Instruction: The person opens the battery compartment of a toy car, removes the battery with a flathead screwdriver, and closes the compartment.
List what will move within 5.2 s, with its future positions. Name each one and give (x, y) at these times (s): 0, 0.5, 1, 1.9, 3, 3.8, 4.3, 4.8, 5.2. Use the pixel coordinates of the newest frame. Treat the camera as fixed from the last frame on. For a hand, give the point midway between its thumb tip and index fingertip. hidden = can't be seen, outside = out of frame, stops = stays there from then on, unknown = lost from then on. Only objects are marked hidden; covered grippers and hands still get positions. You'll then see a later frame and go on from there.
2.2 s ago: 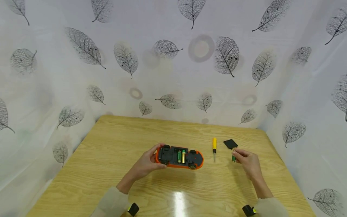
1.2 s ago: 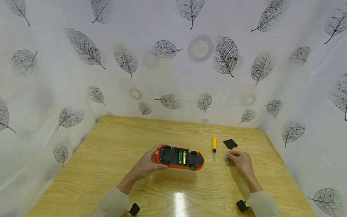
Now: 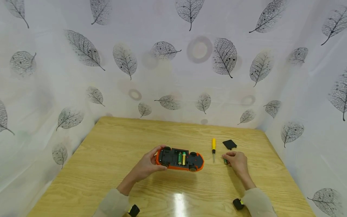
right hand: (224, 155) (224, 155) (225, 155) (213, 146) (184, 159) (182, 162) (182, 160) (181, 162) (182, 163)

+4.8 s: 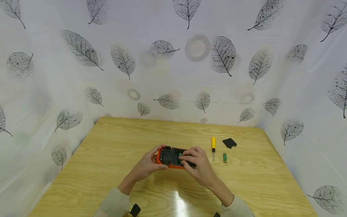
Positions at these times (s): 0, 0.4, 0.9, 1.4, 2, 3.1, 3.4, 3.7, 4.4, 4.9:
green battery: (180, 155) (180, 156) hidden hidden (183, 156) (218, 142) (232, 143) (240, 146) (240, 155) (237, 158)
right hand: (180, 162) (181, 163) (180, 164) (177, 164) (181, 157) (220, 140) (234, 140) (242, 142) (241, 150) (238, 153)

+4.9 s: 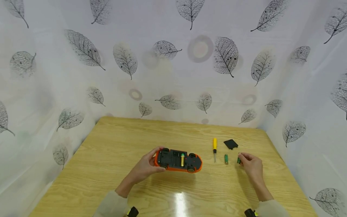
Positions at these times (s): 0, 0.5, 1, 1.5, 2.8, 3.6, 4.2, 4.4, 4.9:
right hand: (239, 155) (236, 157) (234, 157) (234, 158) (234, 149) (208, 148) (194, 152) (191, 153) (187, 156)

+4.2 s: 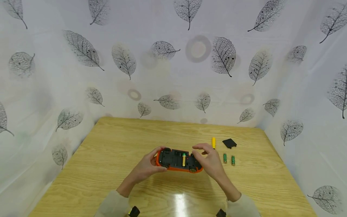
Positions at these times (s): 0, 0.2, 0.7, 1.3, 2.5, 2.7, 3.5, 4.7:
gold and green battery: (184, 160) (184, 160) (184, 160) (184, 160) (185, 159) (186, 158) (194, 151) (238, 149)
right hand: (192, 151) (190, 152) (185, 155) (184, 156) (186, 156) (185, 158) (196, 152) (241, 147)

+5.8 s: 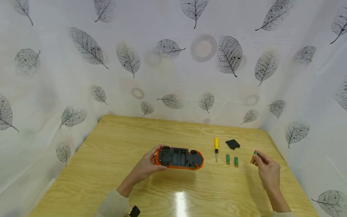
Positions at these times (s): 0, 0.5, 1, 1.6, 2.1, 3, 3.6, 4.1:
gold and green battery: (254, 157) (249, 162) (246, 165) stops
right hand: (255, 154) (250, 158) (246, 160) (244, 161) (245, 162) (245, 161) (247, 160) (250, 155)

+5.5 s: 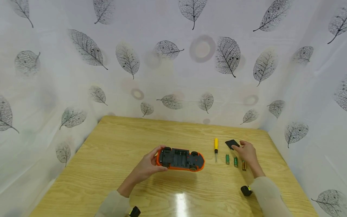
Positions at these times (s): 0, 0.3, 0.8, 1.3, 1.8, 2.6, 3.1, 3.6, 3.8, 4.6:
black battery cover: (232, 144) (232, 144) (232, 144) (233, 143) (229, 141) (218, 145) (204, 153) (192, 157) (188, 157) (183, 157)
right hand: (236, 144) (234, 144) (233, 144) (234, 143) (230, 142) (219, 146) (206, 155) (193, 158) (188, 158) (183, 158)

